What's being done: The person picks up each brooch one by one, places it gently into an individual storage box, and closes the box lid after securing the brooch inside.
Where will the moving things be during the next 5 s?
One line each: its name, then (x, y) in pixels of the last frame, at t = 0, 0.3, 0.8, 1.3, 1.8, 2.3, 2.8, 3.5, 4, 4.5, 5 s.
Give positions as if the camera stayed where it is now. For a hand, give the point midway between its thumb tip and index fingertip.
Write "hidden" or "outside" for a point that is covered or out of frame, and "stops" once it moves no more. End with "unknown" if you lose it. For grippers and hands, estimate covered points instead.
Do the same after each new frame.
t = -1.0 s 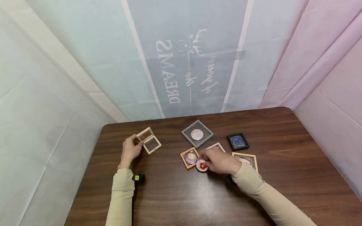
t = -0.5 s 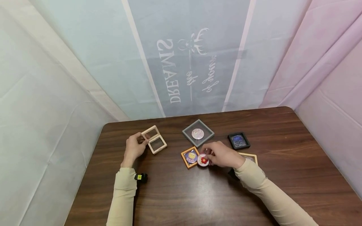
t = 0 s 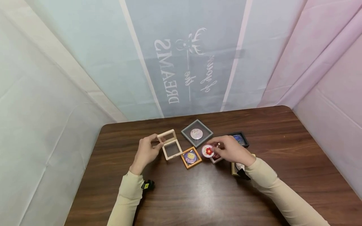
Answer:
beige hinged display box: (171, 146) (180, 154) (194, 163) (202, 171) (206, 176) stops
round white brooch with red flower: (208, 151) (213, 150) (218, 151) (218, 158) (212, 171) (209, 178) stops
left hand: (165, 144) (175, 150) (188, 159) (196, 166) (200, 171) (199, 173) (199, 174) (200, 173) (202, 170) (205, 176) (207, 186)
right hand: (213, 149) (218, 148) (223, 149) (224, 156) (218, 169) (217, 177) (216, 175) (217, 175) (215, 180) (216, 184) (214, 181)

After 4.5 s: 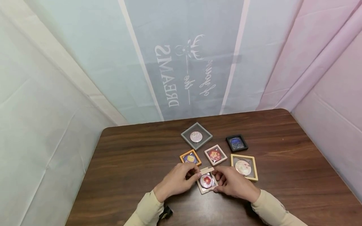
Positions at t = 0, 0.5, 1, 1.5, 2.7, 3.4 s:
left hand: (204, 177) (206, 188) (208, 190) (208, 185) stops

